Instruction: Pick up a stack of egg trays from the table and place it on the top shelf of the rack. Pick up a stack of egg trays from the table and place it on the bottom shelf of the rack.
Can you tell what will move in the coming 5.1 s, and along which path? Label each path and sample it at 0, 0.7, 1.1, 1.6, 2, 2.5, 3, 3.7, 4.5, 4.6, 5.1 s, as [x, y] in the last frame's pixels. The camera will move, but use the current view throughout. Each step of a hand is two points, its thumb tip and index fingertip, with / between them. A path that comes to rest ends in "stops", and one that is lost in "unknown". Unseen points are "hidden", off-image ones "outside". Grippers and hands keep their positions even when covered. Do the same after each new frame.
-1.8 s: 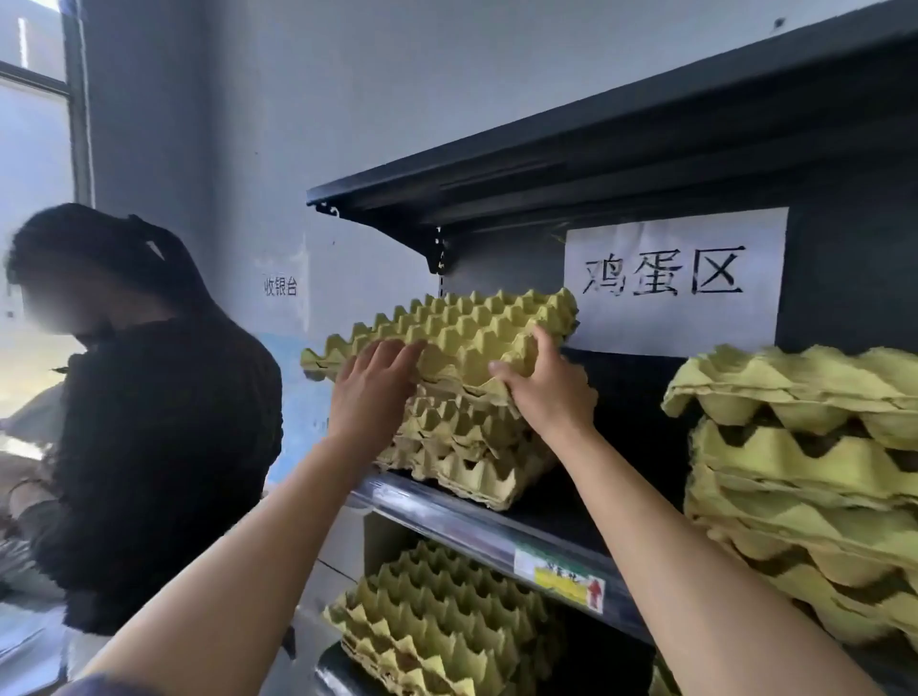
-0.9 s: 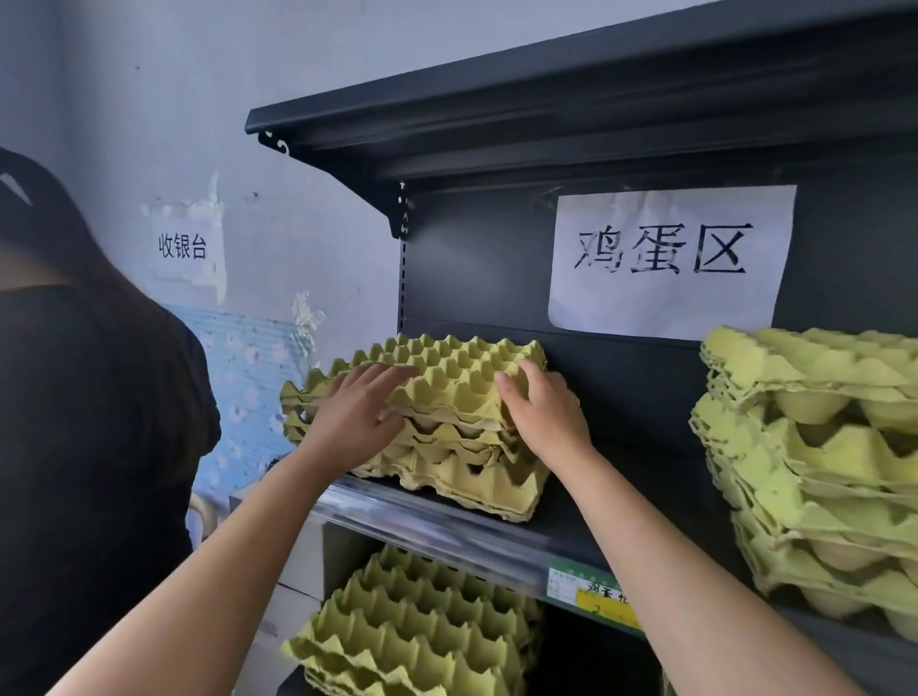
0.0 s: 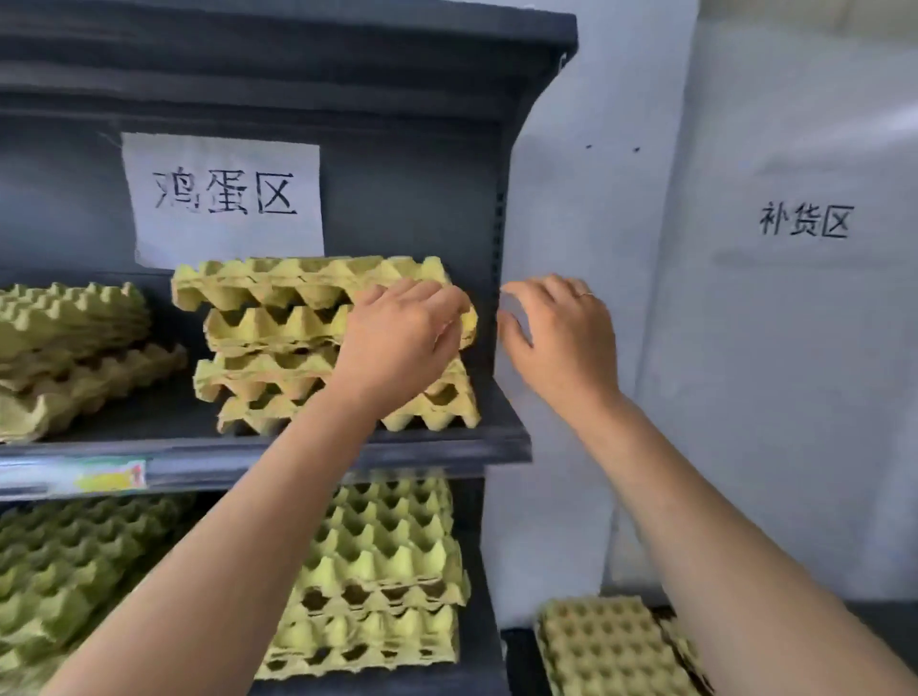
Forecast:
pale yellow egg tray stack: hidden [782, 655] [782, 655] [782, 655] [780, 654] [789, 613] [775, 581] [772, 538] [525, 570] [484, 563] [368, 522]
left hand: [456, 320]/[454, 316] [775, 492]/[774, 483] [828, 583]/[820, 576] [797, 653]/[787, 637] [761, 675]/[724, 641] [753, 626]/[716, 592] [748, 600]/[731, 578] [781, 654]/[792, 631] outside/[496, 663] [412, 695]/[436, 654] [279, 586]/[299, 558]
right hand: [505, 310]/[508, 296] [829, 491]/[824, 473] [901, 589]/[892, 575] [882, 660]/[880, 649] [857, 689]/[865, 689] [874, 660]/[870, 657] [856, 616]/[845, 614] [838, 563]/[824, 546] [585, 570]/[584, 551] [545, 563]/[550, 547] [417, 505]/[433, 479]

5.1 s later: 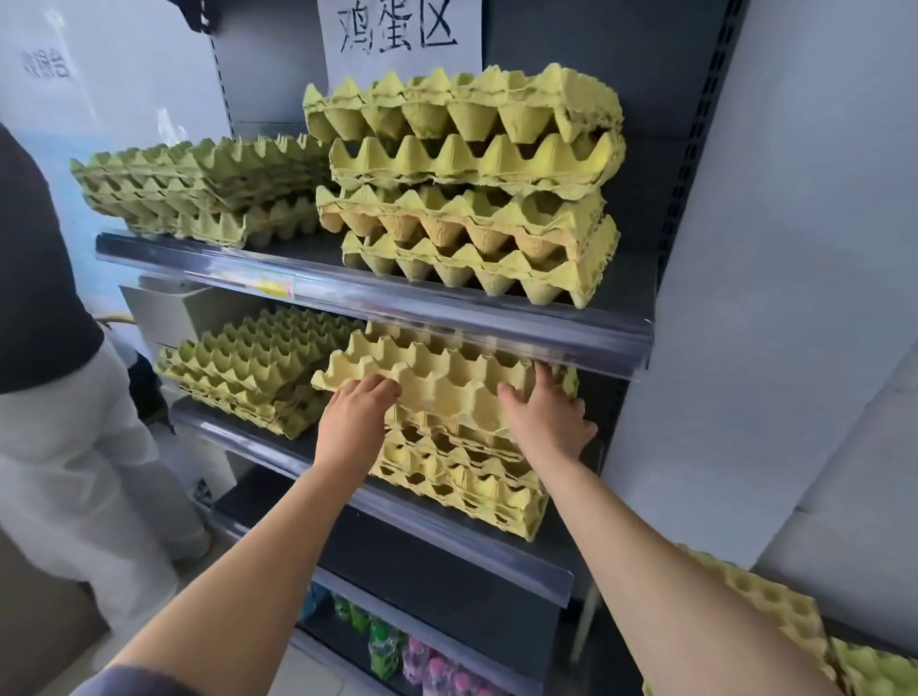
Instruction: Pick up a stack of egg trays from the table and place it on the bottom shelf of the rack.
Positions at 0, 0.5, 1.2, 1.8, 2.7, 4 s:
lime yellow egg tray stack: [878, 672] [878, 672] [878, 672] [878, 672] outside outside
left hand: [371, 406]/[393, 390] [404, 414]/[401, 408] [771, 493]/[768, 492] outside outside outside/[889, 684]
right hand: [506, 379]/[536, 362] [500, 397]/[525, 381] [884, 535]/[873, 524] outside outside outside

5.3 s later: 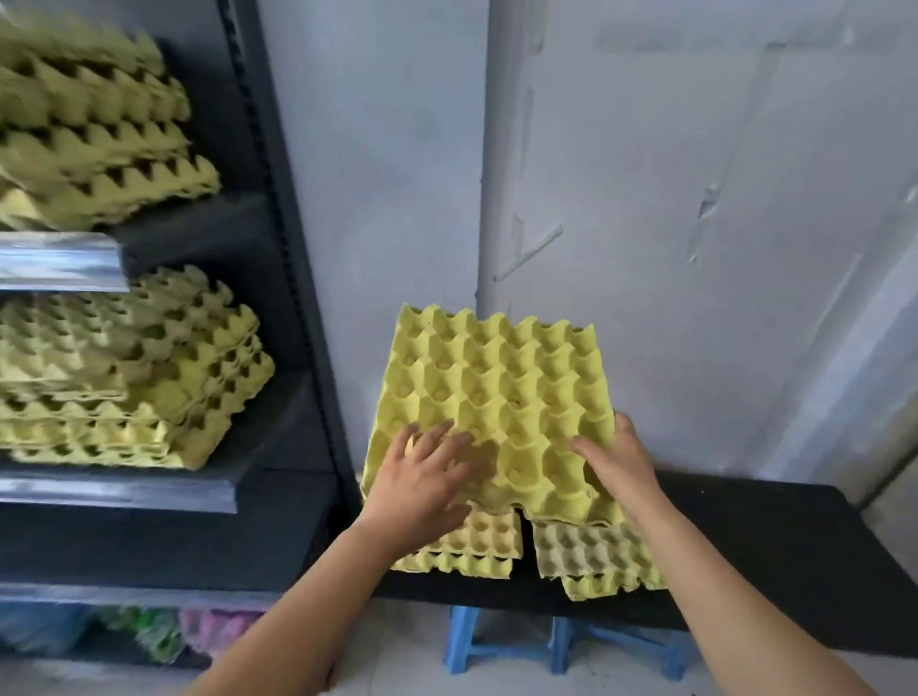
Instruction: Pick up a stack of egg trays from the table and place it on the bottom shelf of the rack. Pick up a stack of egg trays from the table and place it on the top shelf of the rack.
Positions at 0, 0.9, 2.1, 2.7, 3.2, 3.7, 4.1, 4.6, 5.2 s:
lime yellow egg tray stack: [495, 413] outside outside outside outside stops
orange-yellow egg tray stack: [470, 534] [470, 534] [470, 534] [470, 534] [470, 534] [470, 534] [470, 534] [470, 534] [458, 503]
left hand: [463, 538]/[479, 475] outside outside outside outside outside [198, 395]/[232, 393] [420, 433]/[430, 428] [415, 518]/[412, 496]
right hand: [563, 437]/[598, 415] outside/[15, 456] outside outside outside outside [292, 406]/[318, 388] [499, 469]/[507, 455] [497, 527]/[516, 520]

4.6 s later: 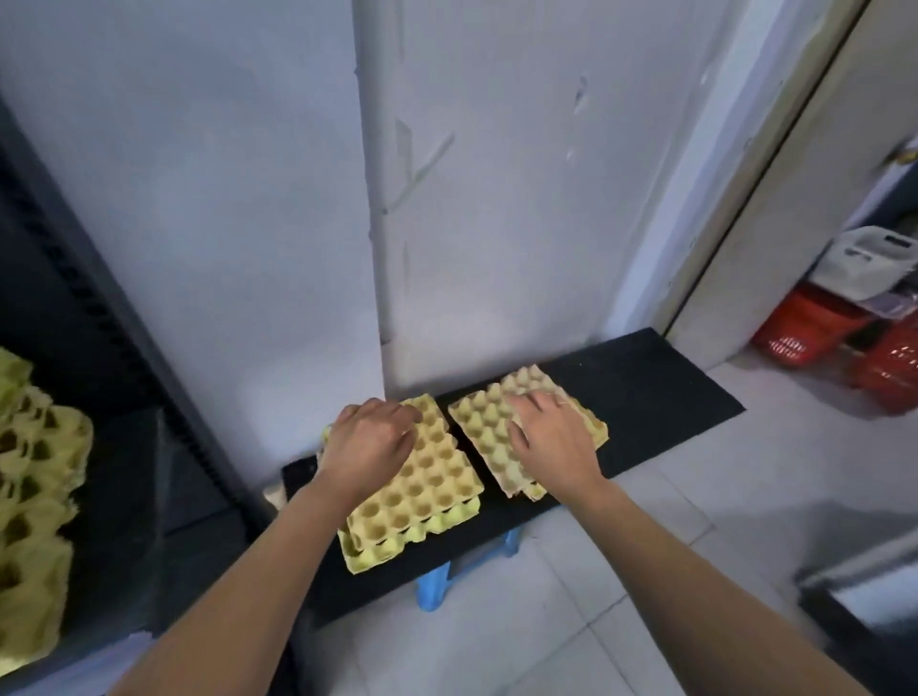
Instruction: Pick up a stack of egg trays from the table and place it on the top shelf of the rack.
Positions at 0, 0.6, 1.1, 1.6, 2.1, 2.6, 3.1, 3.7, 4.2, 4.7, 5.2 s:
orange-yellow egg tray stack: [404, 474] [399, 466] [400, 468] [417, 422] [429, 371] [343, 368] hidden hidden hidden hidden hidden
left hand: [409, 431]/[416, 419] [374, 508]/[357, 488] [366, 511]/[345, 495] [361, 476]/[342, 450] [349, 468]/[319, 418] outside unknown
right hand: [515, 432]/[513, 413] [459, 474]/[469, 458] [462, 468]/[466, 462] [492, 438]/[497, 427] [537, 413]/[533, 391] [566, 475]/[580, 416] unknown

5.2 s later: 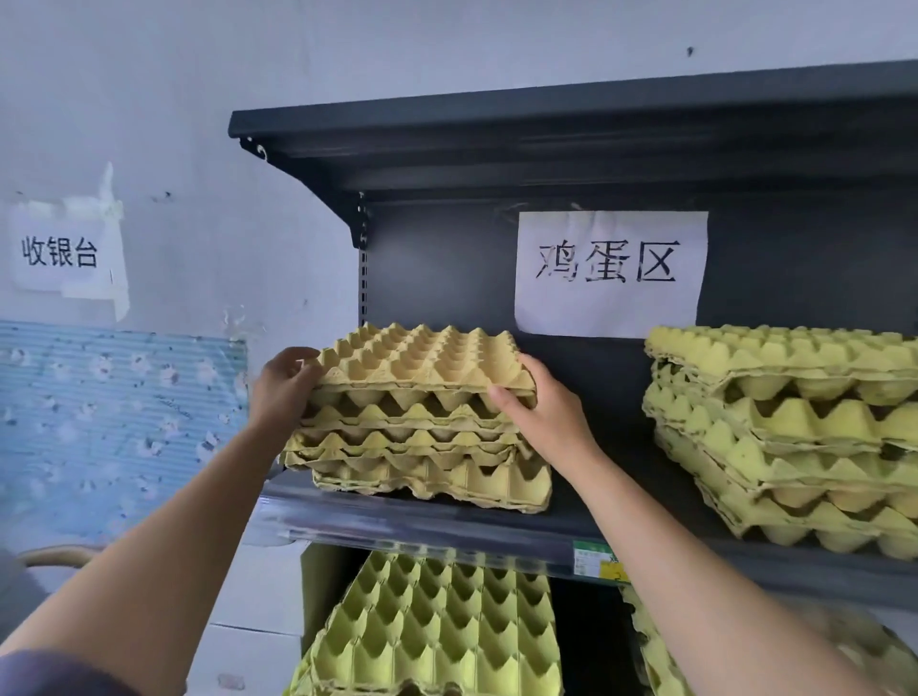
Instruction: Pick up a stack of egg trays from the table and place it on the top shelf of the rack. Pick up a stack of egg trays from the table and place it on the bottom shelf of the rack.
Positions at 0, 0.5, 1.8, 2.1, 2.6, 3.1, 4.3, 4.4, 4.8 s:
left hand: [319, 365]/[321, 355] [308, 363]/[318, 350] outside outside outside outside outside outside outside
right hand: [489, 383]/[516, 349] [491, 396]/[515, 361] outside outside outside outside outside outside outside

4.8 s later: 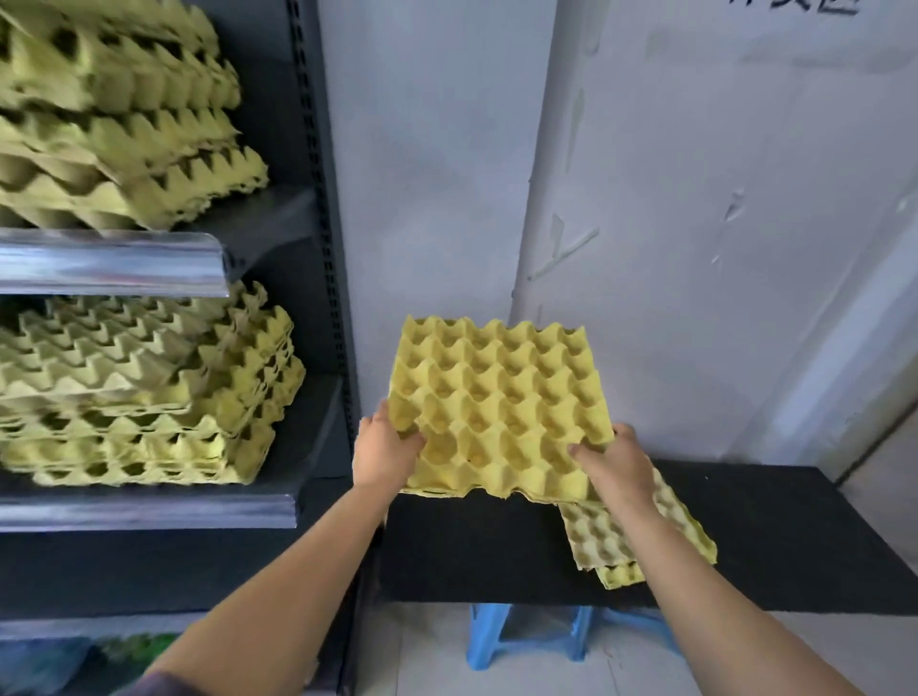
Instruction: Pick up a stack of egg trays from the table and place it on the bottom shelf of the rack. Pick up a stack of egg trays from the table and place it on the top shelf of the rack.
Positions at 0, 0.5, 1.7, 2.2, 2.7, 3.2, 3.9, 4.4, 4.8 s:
bright yellow egg tray stack: [498, 409] [372, 450] outside outside outside outside outside hidden hidden
left hand: [421, 432]/[400, 405] [257, 504]/[229, 457] outside outside outside outside outside [65, 415]/[139, 398] [485, 426]/[505, 422]
right hand: [568, 443]/[601, 434] [470, 486]/[519, 455] outside outside outside outside outside [246, 476]/[309, 442] [588, 517]/[602, 488]

